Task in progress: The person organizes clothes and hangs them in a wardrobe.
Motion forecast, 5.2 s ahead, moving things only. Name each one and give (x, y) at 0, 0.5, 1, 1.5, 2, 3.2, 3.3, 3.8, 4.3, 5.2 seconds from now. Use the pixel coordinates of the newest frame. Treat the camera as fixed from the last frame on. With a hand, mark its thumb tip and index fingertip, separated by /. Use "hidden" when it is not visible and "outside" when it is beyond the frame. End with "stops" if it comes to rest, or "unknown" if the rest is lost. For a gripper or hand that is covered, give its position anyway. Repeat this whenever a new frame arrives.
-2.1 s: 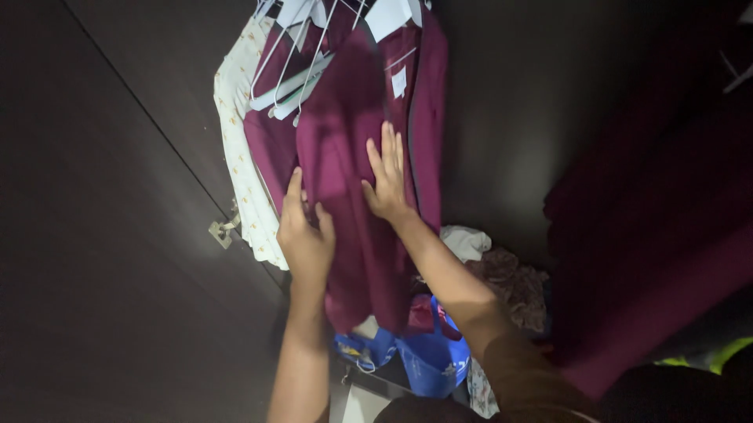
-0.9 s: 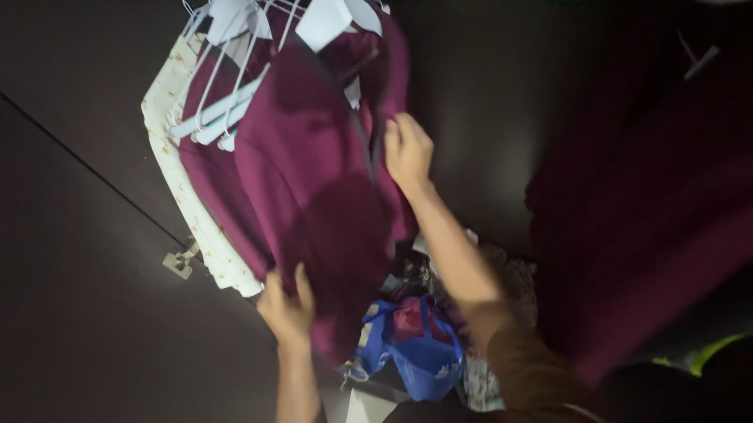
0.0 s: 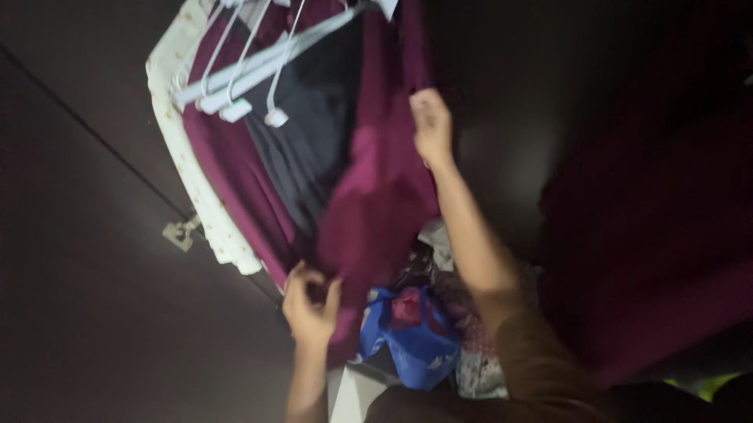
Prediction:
maroon blazer with gray trim: (382, 176) (388, 174) (371, 175) (330, 151) (322, 141) (242, 272) stops
maroon blazer: (647, 241) (647, 241) (647, 241) (647, 241) (647, 241) (614, 228) (615, 223) (585, 223) (378, 241) (277, 197)
left hand: (334, 276)/(316, 278) (390, 296)/(372, 261) (312, 279)/(311, 280) (292, 310)/(292, 305) (260, 297)/(262, 293) (453, 331)/(450, 329) (453, 325)/(452, 321) (439, 315)/(440, 310) (433, 261)/(410, 226) (302, 258)/(281, 243)
right hand: (416, 99)/(412, 104) (386, 137)/(387, 138) (401, 149)/(411, 103) (291, 137)/(328, 91) (288, 155)/(310, 117) (709, 157)/outside (708, 156)/outside (646, 133)/(695, 105) (423, 124)/(446, 94) (318, 252)/(326, 221)

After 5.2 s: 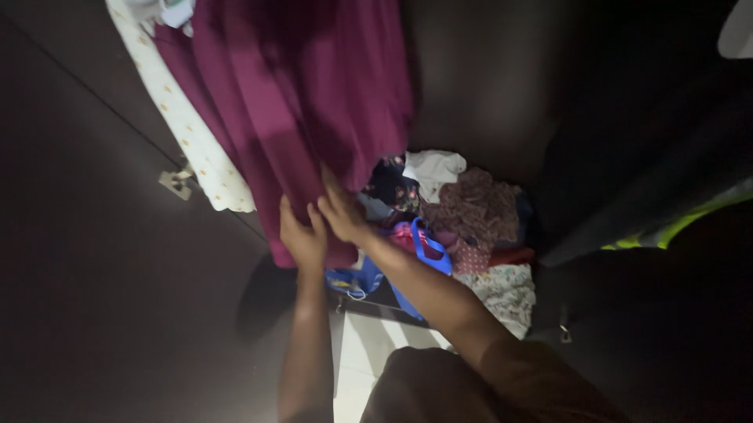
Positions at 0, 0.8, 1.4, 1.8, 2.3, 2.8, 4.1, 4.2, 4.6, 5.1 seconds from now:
maroon blazer: (324, 106) (392, 74) stops
dark gray skirt with tag: (635, 153) (635, 153) (582, 110) (597, 92) (625, 107) (566, 81) (363, 115) (362, 132) (412, 139) (412, 139)
left hand: (309, 204)/(285, 191) (369, 267)/(373, 267) (499, 239)/(496, 213) (474, 234)/(469, 228) (502, 252)/(495, 251) (482, 251)/(474, 250) (347, 254)/(341, 250) (338, 252)/(333, 251) (317, 250)/(315, 247) (420, 282)/(416, 288)
right hand: (322, 198)/(325, 165) (471, 241)/(469, 228) (497, 205)/(490, 179) (518, 182)/(582, 145) (633, 103)/(670, 73) (524, 94)/(516, 81) (354, 262)/(353, 221) (379, 275)/(372, 247) (447, 277)/(449, 256) (595, 249)/(611, 237)

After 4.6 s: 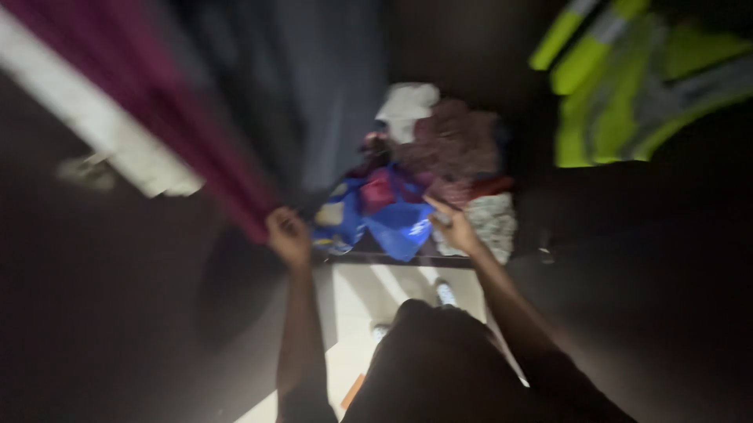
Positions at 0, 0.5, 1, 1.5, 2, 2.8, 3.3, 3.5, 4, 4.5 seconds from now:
maroon blazer: (171, 88) (171, 88) (171, 88) (171, 88) (171, 88) (171, 88) (171, 88) (171, 88) (293, 75) (274, 59)
dark gray skirt with tag: (300, 88) (300, 88) (300, 88) (300, 88) (300, 88) (300, 88) (300, 88) (300, 88) (358, 14) (495, 15)
left hand: (289, 214)/(286, 211) (400, 225)/(398, 232) (424, 195)/(420, 198) (357, 237)/(356, 241) (309, 302)/(315, 309) (359, 327)/(360, 329) (323, 278)/(322, 276) (303, 217)/(296, 211) (334, 166)/(308, 151) (288, 182)/(282, 183)
right hand: (426, 217)/(426, 195) (570, 166)/(586, 150) (635, 126)/(675, 107) (467, 240)/(464, 229) (483, 260)/(482, 249) (501, 307)/(498, 293) (489, 298)/(482, 285) (458, 278)/(450, 266) (368, 124)/(378, 114) (565, 92)/(570, 93)

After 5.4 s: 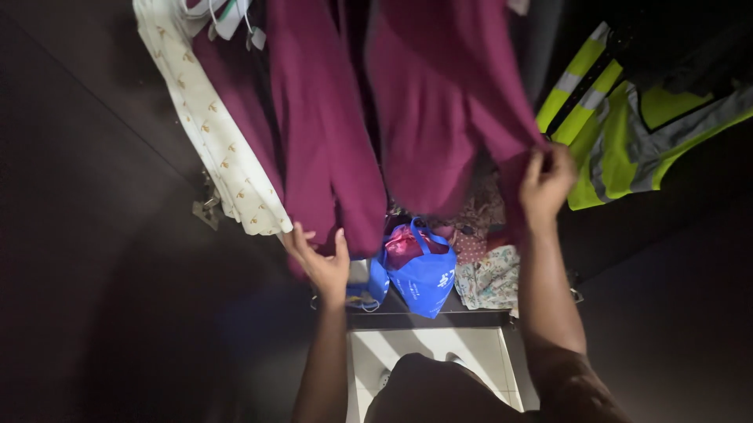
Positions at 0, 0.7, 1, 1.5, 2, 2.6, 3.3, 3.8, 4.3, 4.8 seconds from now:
maroon blazer with gray trim: (324, 129) (344, 129) (402, 125) (448, 93) (340, 117) (369, 111) stops
maroon blazer: (447, 106) (453, 77) (453, 77) (453, 77) (453, 77) (456, 90) (387, 162) stops
dark gray skirt with tag: (541, 53) (541, 53) (541, 53) (541, 53) (541, 53) (541, 53) (541, 53) (436, 128) (428, 142) (428, 142)
left hand: (339, 231)/(295, 222) (400, 233)/(390, 225) (382, 230)/(370, 213) (334, 229)/(315, 215) (376, 231)/(362, 212) (396, 211)/(398, 191) (355, 246)/(334, 230) (332, 314)/(301, 306) (369, 403)/(349, 383) outside
right hand: (536, 150)/(535, 148) (390, 230)/(405, 198) (462, 177)/(456, 171) (542, 165)/(541, 158) (398, 201)/(392, 182) (452, 93)/(489, 56) (515, 181)/(542, 162) (424, 247)/(429, 206) (476, 360)/(489, 328) outside/(515, 396)

